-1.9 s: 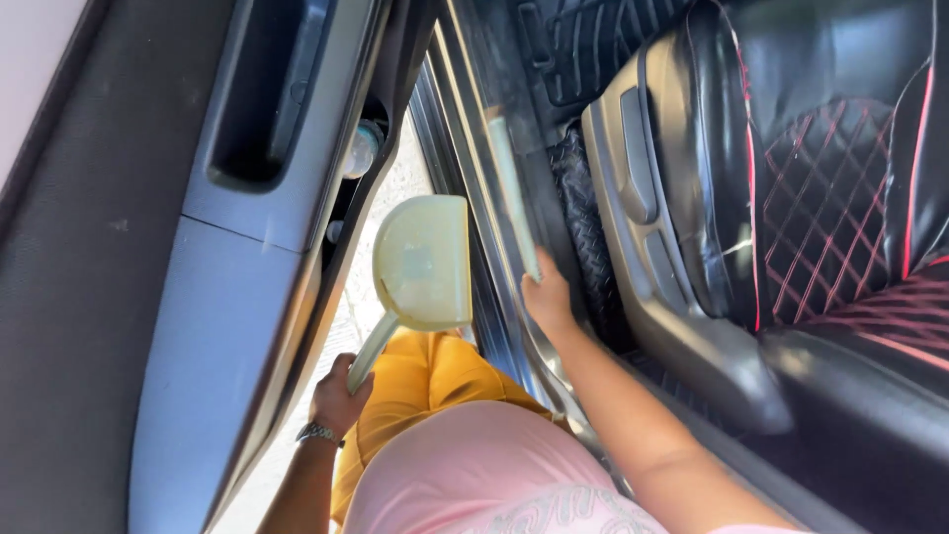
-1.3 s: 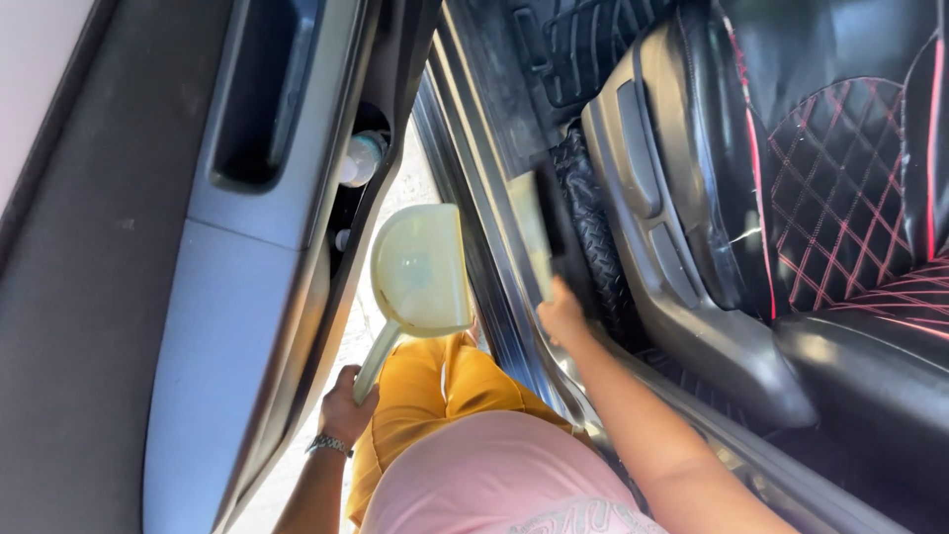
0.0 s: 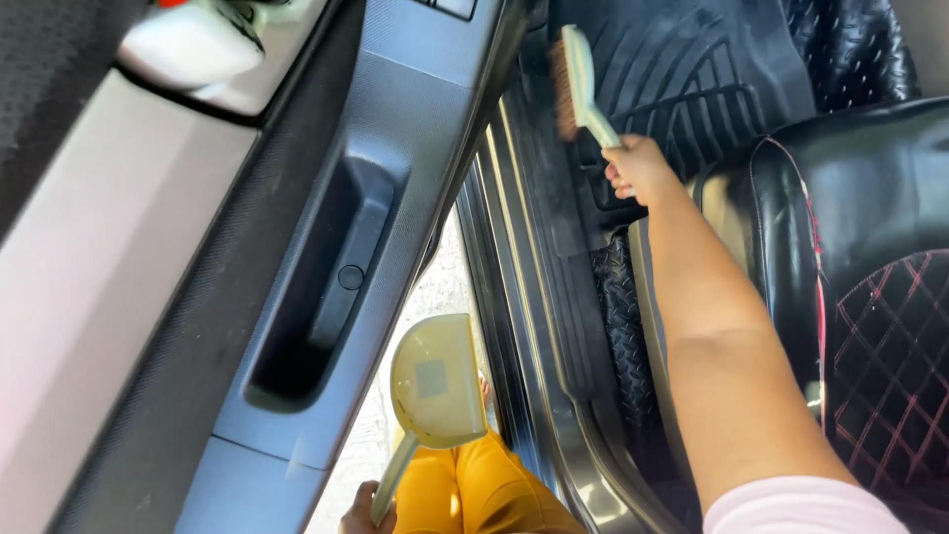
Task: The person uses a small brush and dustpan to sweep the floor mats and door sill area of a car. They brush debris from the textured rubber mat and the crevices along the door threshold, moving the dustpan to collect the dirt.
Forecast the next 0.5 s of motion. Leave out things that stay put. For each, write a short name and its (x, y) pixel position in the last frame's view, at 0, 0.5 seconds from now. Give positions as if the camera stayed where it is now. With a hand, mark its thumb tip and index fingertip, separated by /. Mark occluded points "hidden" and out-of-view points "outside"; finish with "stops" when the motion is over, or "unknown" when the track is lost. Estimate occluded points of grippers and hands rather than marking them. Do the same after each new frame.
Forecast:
pale green hand brush: (580, 89) (553, 106)
right hand: (603, 155)/(601, 154) (582, 155)/(573, 157)

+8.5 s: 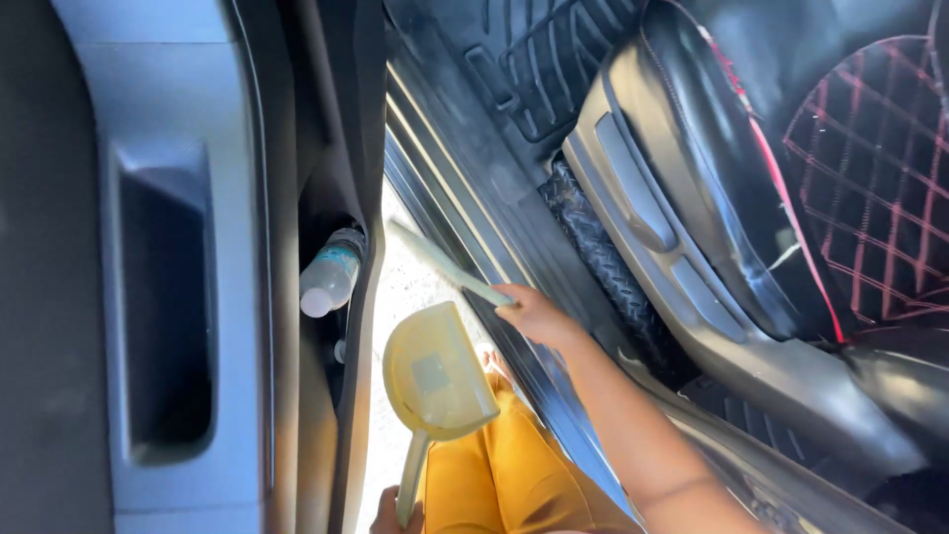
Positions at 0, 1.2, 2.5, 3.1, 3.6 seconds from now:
pale green dustpan: hidden (531, 218) outside outside outside
pale green hand brush: (442, 264) (457, 282) (446, 127) (586, 51) (543, 41)
right hand: (502, 309)/(491, 289) (473, 401)/(482, 372) outside outside outside

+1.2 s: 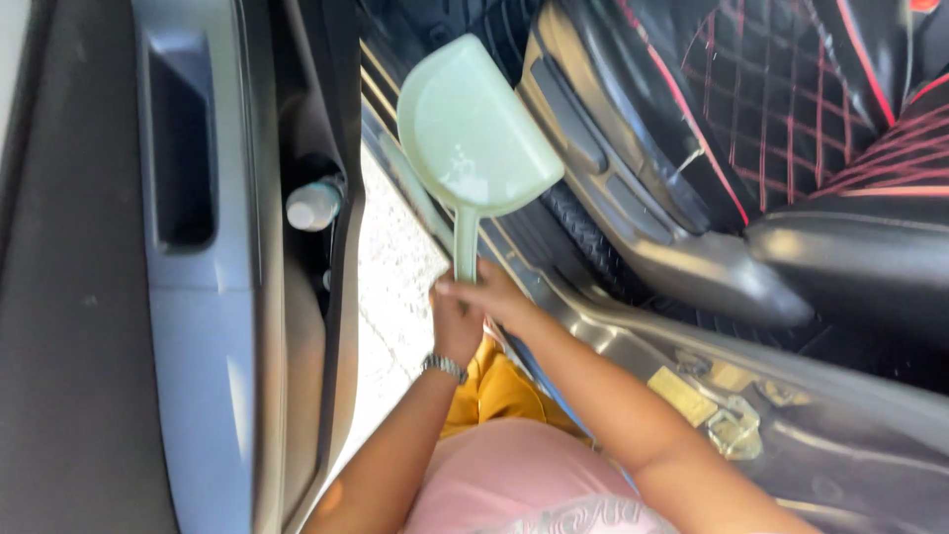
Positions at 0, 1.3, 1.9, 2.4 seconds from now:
pale green dustpan: (474, 136) outside outside outside
pale green hand brush: (418, 196) (411, 86) (526, 16) (490, 10)
left hand: (478, 292)/(462, 273) (419, 144)/(415, 140) (496, 66)/(497, 68) (462, 81)/(460, 78)
right hand: (436, 291)/(446, 275) outside outside outside

